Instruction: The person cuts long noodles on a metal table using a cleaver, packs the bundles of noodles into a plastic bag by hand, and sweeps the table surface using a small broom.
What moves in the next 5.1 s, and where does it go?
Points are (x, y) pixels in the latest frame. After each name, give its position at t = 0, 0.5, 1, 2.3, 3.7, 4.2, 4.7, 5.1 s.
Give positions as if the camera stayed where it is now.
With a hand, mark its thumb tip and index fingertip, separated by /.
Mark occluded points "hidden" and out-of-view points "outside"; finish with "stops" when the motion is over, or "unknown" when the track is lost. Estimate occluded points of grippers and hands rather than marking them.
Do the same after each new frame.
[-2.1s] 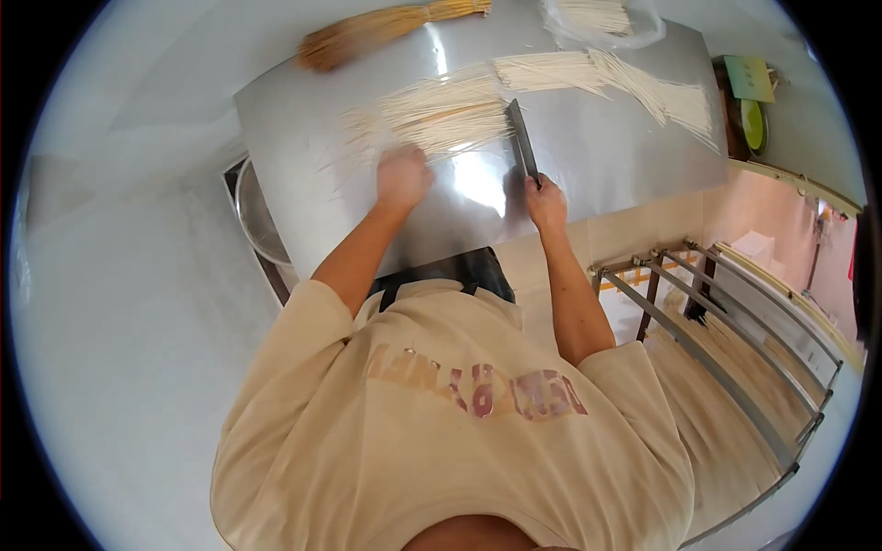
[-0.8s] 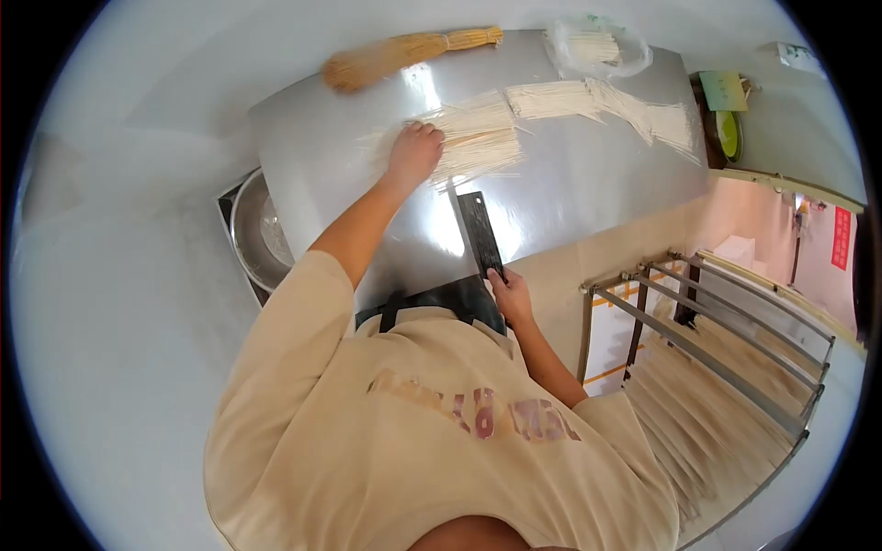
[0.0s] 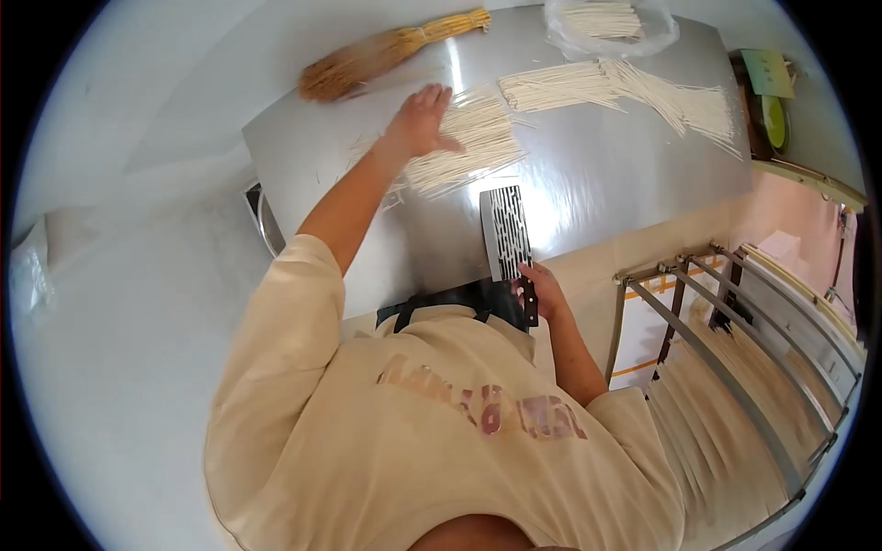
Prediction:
metal cleaver with black handle: (509, 244) (513, 195) (534, 172) stops
bundle of pale dried noodles: (462, 142) (462, 162) (463, 155) (435, 169) (435, 174) (472, 131) (443, 228) (453, 245)
left hand: (455, 138)/(444, 87) (462, 178)/(461, 157) (465, 173)/(458, 166) (466, 185)/(466, 176) (456, 190)/(465, 117) (461, 194)/(446, 173) (442, 266)/(466, 255) (450, 271)/(477, 258)
right hand: (522, 264)/(516, 270) (523, 219)/(515, 213) (555, 190)/(557, 180) (480, 178)/(481, 160) (428, 185)/(428, 160) (475, 103)/(452, 105) (509, 157)/(431, 167) (528, 168)/(440, 159)

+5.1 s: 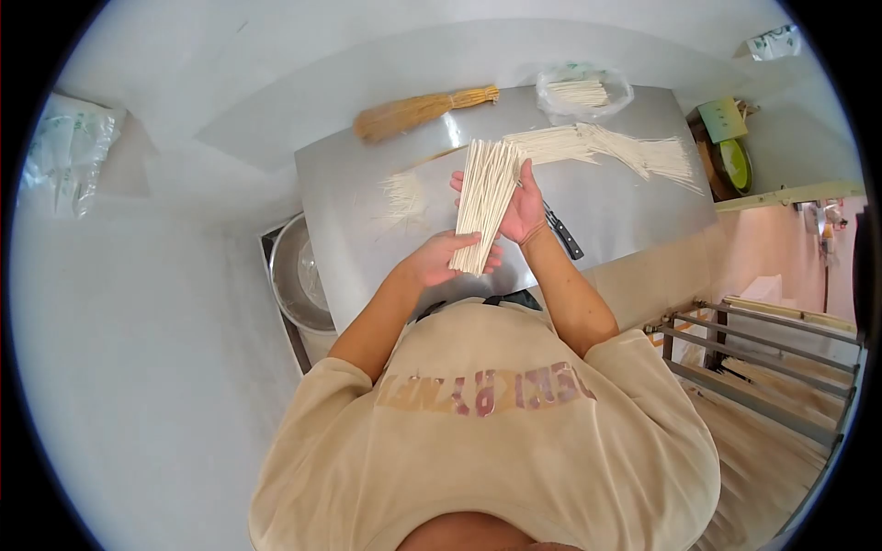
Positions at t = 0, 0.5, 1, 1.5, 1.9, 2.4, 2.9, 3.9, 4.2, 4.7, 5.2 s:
bundle of pale dried noodles: (485, 204) (485, 190) (455, 147) (481, 122) (472, 175) (478, 182) (460, 166) (466, 122) (468, 119) (490, 112) (485, 175)
left hand: (479, 233)/(497, 235) (481, 228)/(495, 230) (426, 177)/(427, 173) (427, 137)/(417, 128) (468, 185)/(487, 194) (470, 195)/(488, 197) (441, 189)/(471, 188) (448, 142)/(433, 122) (442, 135)/(430, 112) (357, 115)/(367, 111) (475, 216)/(479, 207)
right hand: (532, 159)/(474, 159) (518, 145)/(477, 147) (451, 114)/(446, 121) (495, 71)/(489, 79) (503, 112)/(480, 114) (508, 122)/(479, 117) (469, 104)/(460, 106) (464, 83)/(463, 86) (470, 77)/(466, 81) (508, 61)/(503, 67) (531, 113)/(489, 121)

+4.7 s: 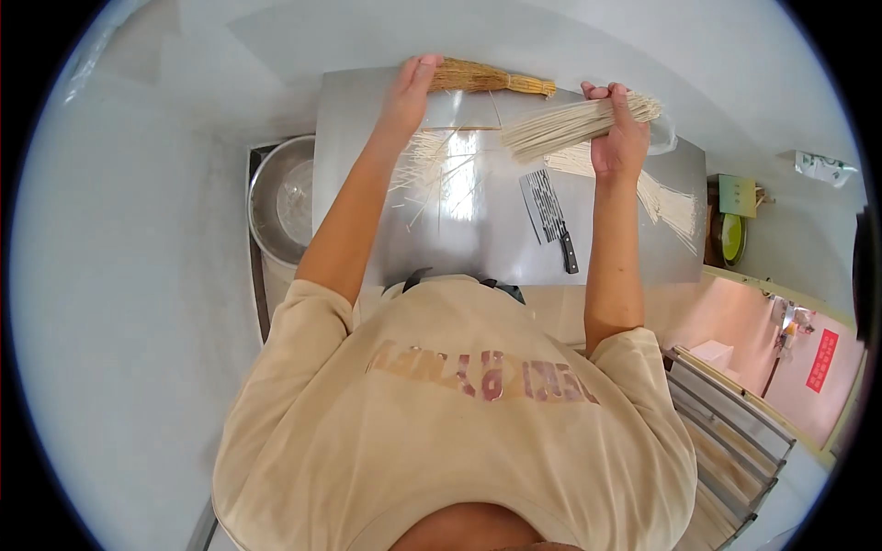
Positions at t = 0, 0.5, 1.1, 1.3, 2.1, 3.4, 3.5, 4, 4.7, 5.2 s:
metal cleaver with black handle: (546, 212) (546, 212) (546, 212) (546, 212) (546, 212) (546, 212) (546, 212) (546, 212) (548, 224) (599, 233)
bundle of pale dried noodles: (579, 124) (536, 174) (528, 179) (527, 178) (519, 187) (608, 176) (627, 158) (631, 122) stops
bundle of pale dried noodles: (572, 160) (572, 160) (572, 160) (572, 160) (572, 160) (572, 160) (572, 160) (572, 160) (660, 156) (643, 153)
left hand: (438, 64)/(444, 62) (515, 211)/(518, 202) (514, 194)/(535, 206) (519, 192)/(539, 206) (514, 216)/(538, 226) (479, 203)/(491, 210) (464, 211)/(475, 214) (524, 244)/(522, 245) (581, 176)/(583, 142) (583, 164)/(586, 158)
right hand: (619, 88)/(611, 89) (605, 137)/(558, 124) (598, 149)/(548, 125) (596, 148)/(551, 125) (560, 137)/(522, 130) (620, 154)/(619, 161) (639, 139)/(639, 146) (640, 111)/(635, 107) (568, 243)/(569, 228) (602, 256)/(600, 250)

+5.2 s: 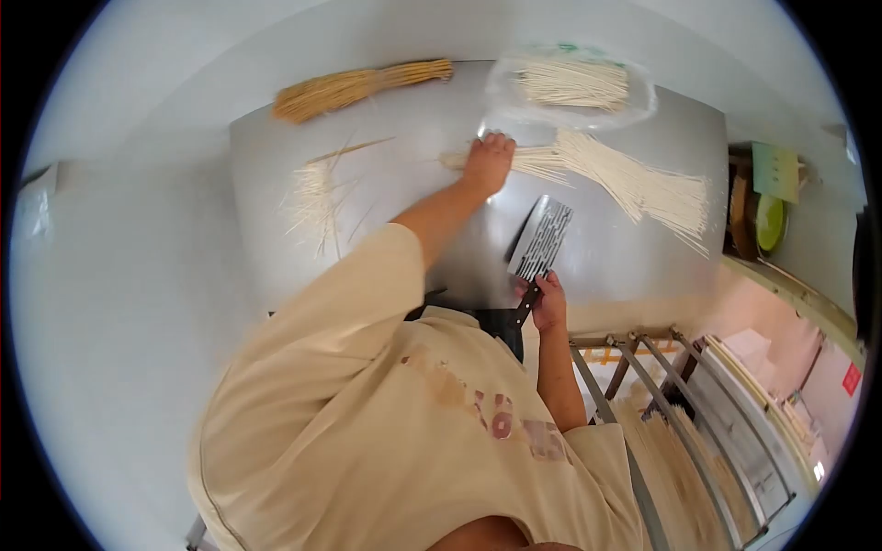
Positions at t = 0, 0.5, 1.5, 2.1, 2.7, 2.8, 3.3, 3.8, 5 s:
bundle of pale dried noodles: (507, 161) (489, 215) (474, 222) (462, 229) (486, 245) (487, 246) (486, 248) (505, 236) (509, 215)
left hand: (504, 158)/(508, 148) (480, 215)/(489, 201) (429, 244)/(423, 207) (457, 262)/(467, 267) (473, 287)/(490, 281) (475, 285)/(494, 280) (480, 309)/(496, 308) (476, 283)/(488, 290) (488, 260)/(500, 258)
right hand: (539, 276)/(537, 268) (529, 268)/(526, 257) (455, 215)/(457, 217) (535, 191)/(482, 202) (529, 204)/(478, 190) (529, 203)/(480, 187) (504, 197)/(478, 189) (581, 212)/(501, 185) (567, 207)/(510, 180)

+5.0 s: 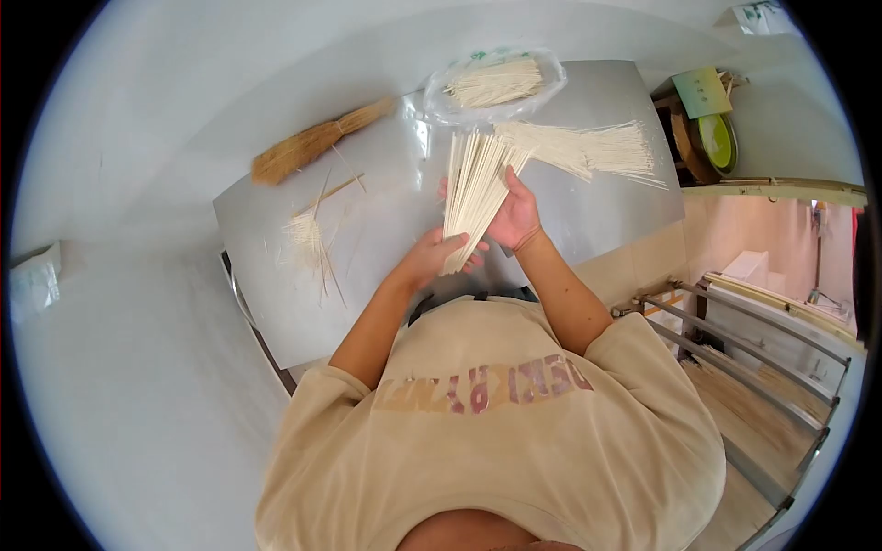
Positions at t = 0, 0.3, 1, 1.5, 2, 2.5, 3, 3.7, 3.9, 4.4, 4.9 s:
metal cleaver with black handle: (507, 229) (507, 229) (507, 229) (507, 229) (522, 238) (566, 219) (562, 215) (582, 201) stops
bundle of pale dried noodles: (474, 197) (483, 205) (496, 87) stops
bundle of pale dried noodles: (549, 145) (549, 145) (549, 145) (549, 145) (549, 145) (542, 152) (534, 198) (526, 232) (535, 212) (523, 197) (501, 207)
left hand: (468, 232)/(477, 232) (473, 233)/(486, 243) (392, 197)/(428, 209) (437, 207)/(454, 216) (536, 180)/(531, 153) (545, 157)/(547, 145) (536, 197)/(536, 183) (546, 235)/(540, 244) (502, 261)/(495, 231) (465, 239)/(448, 217) (515, 246)/(511, 242)
right hand: (512, 165)/(463, 162) (492, 164)/(481, 176) (496, 67)/(497, 72) (522, 185)/(529, 171) (544, 261)/(548, 250) (582, 244)/(579, 237) (578, 236)/(573, 226) (528, 184)/(516, 196) (524, 190)/(526, 203) (519, 182)/(515, 187) (544, 171)/(510, 183)

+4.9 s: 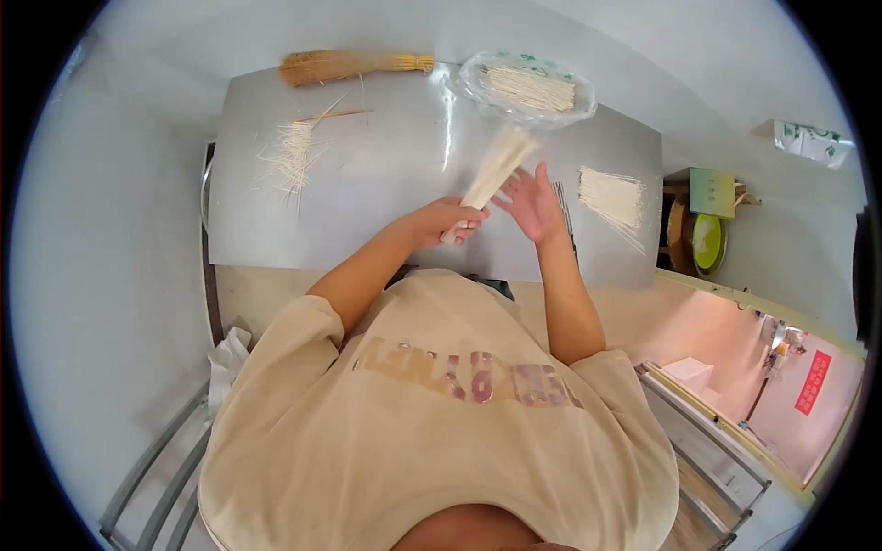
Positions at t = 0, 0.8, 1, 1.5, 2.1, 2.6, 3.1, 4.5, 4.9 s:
bundle of pale dried noodles: (488, 180) (524, 200) (533, 204) (528, 176) (416, 138) (460, 143) (402, 112) (543, 159) (527, 120)
left hand: (487, 217)/(483, 215) (503, 220)/(508, 224) (513, 220)/(520, 226) (489, 223)/(484, 220) (380, 170)/(366, 166) (431, 187)/(421, 188) (354, 166)/(352, 151) (495, 181)/(511, 198) (457, 136)/(470, 143)
right hand: (543, 161)/(505, 164) (585, 172)/(526, 148) (587, 174)/(536, 148) (581, 165)/(521, 143) (543, 184)/(504, 181) (481, 194)/(464, 192) (483, 192)/(469, 190) (545, 139)/(535, 141) (529, 103)/(524, 115)

